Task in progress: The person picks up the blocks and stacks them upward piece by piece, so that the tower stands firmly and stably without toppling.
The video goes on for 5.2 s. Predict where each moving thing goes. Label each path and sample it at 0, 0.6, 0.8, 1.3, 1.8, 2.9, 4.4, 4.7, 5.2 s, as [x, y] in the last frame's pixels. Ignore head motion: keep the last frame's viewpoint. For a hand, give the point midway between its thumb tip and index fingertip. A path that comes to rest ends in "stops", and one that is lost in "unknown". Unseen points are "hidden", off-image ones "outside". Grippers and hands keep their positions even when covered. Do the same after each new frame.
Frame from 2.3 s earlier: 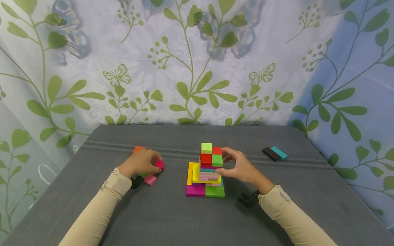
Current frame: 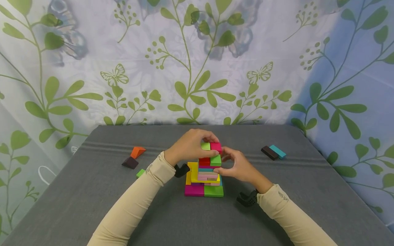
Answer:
pink square block: [149, 180] [149, 180] [149, 180] [149, 180] [157, 174] [205, 158] [204, 154] stops
green square block: [141, 173] [141, 173] [141, 173] [141, 173] [141, 173] [141, 173] [142, 174] [145, 175] [160, 171]
left hand: [220, 150] [203, 145] [188, 152] [155, 177] [162, 176] [207, 161] [145, 173] [146, 177] [162, 174]

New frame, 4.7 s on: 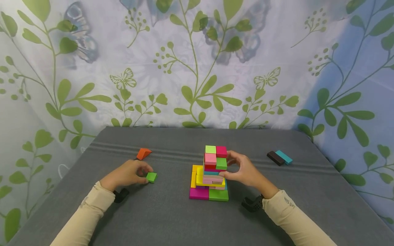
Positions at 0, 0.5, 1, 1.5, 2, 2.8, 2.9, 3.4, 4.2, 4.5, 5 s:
green square block: [151, 177] [167, 174] [199, 149] [222, 157] stops
dark brown rectangular block: [275, 158] [275, 158] [275, 158] [275, 158] [275, 158] [275, 158] [275, 158] [275, 158] [274, 157] [273, 158] [250, 153]
left hand: [152, 179] [168, 176] [200, 153] [223, 159] [223, 161] [207, 153] [207, 153] [208, 153] [211, 163] stops
right hand: [222, 166] [222, 166] [222, 166] [222, 166] [223, 165] [227, 157] [228, 155] [232, 153] [282, 155] [279, 160] [255, 154]

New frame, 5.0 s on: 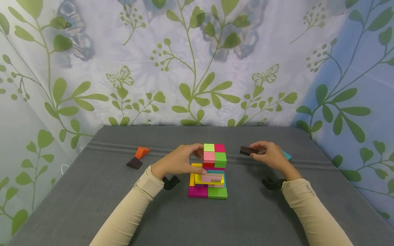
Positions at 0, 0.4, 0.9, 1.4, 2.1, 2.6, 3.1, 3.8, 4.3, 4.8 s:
dark brown rectangular block: [249, 151] [234, 141] [218, 144] stops
light blue rectangular block: [286, 155] [286, 155] [286, 155] [286, 155] [283, 154] [281, 154] [269, 145] [240, 139] [220, 158] [216, 154]
right hand: [254, 152] [242, 142] [226, 145] [222, 146] [255, 136] [290, 151] [276, 149] [249, 144] [232, 161] [226, 158]

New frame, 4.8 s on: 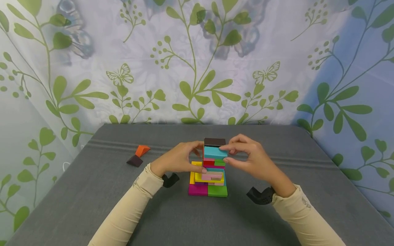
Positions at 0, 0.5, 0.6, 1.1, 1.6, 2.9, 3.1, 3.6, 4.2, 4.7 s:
dark brown triangular block: [135, 161] [135, 161] [135, 161] [135, 161] [135, 161] [145, 158] [159, 147] [196, 133] [216, 139] [216, 139]
left hand: [209, 158] [209, 147] [209, 147] [209, 148] [199, 143] [145, 160] [159, 148] [197, 135] [219, 139] [218, 138]
right hand: [226, 156] [227, 148] [227, 148] [227, 147] [226, 148] stops

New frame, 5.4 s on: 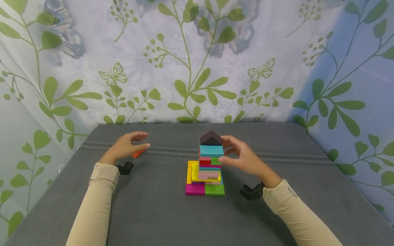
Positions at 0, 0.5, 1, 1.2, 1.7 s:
orange triangular block: [137, 154] [138, 149] [163, 135] [177, 141] hidden
left hand: [151, 141] [142, 149] [172, 135] [186, 141] unknown

